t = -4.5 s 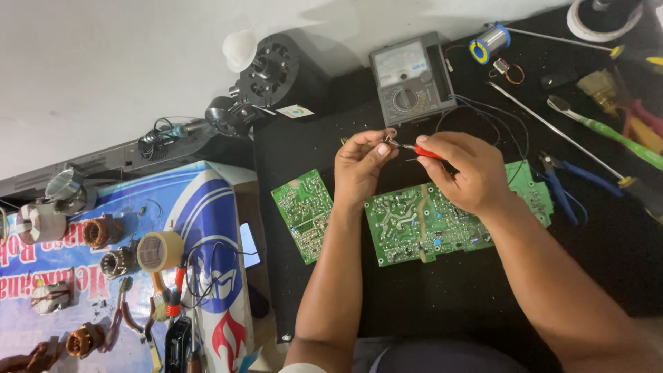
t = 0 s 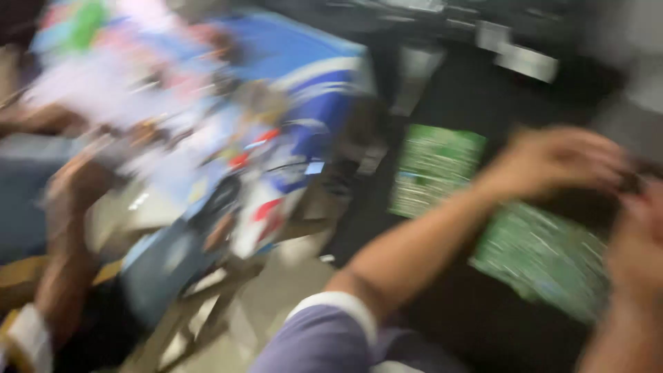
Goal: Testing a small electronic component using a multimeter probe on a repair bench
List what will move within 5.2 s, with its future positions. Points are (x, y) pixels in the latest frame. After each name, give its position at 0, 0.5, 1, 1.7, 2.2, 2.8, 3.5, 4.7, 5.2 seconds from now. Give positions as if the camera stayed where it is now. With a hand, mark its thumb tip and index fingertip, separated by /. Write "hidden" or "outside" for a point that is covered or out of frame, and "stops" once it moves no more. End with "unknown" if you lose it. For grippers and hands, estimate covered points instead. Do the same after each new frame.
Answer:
small electronic component with wire leads: hidden (638, 175) (652, 189) (654, 189) (653, 189) (658, 185) (648, 190) (647, 189) (643, 186)
left hand: (598, 175)/(620, 156) (624, 185)/(630, 155) (636, 192)/(648, 172) (637, 194)/(651, 173) (637, 193)/(651, 172) (639, 194)/(653, 173) (635, 195)/(651, 172) (632, 191)/(648, 174) (629, 188)/(644, 170)
right hand: (634, 204)/(641, 186) outside outside outside outside outside outside outside outside

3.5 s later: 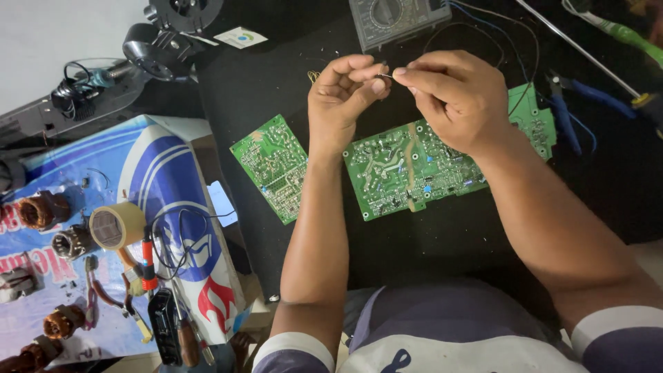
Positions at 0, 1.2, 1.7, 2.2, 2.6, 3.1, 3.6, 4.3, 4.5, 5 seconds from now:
right hand: (415, 73)/(397, 75) (422, 66)/(404, 64) (417, 73)/(398, 71) (420, 68)/(406, 64) (416, 68)/(404, 64) (416, 67)/(402, 66) (418, 68)/(402, 67) (420, 66)/(405, 63) (416, 65)/(402, 64) (414, 70)/(400, 70)

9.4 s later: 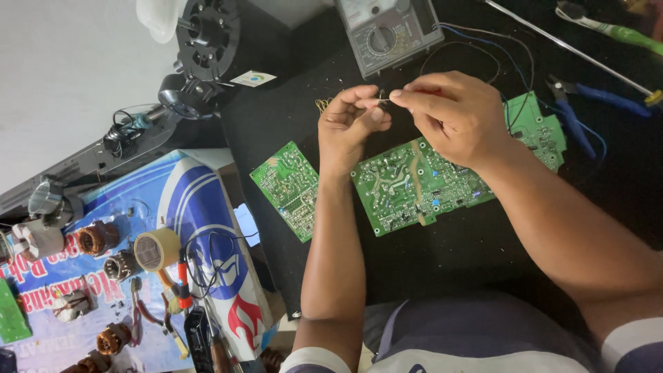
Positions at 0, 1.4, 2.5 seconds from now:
left hand: (379, 111)/(370, 87) (380, 110)/(371, 102) (383, 112)/(371, 96)

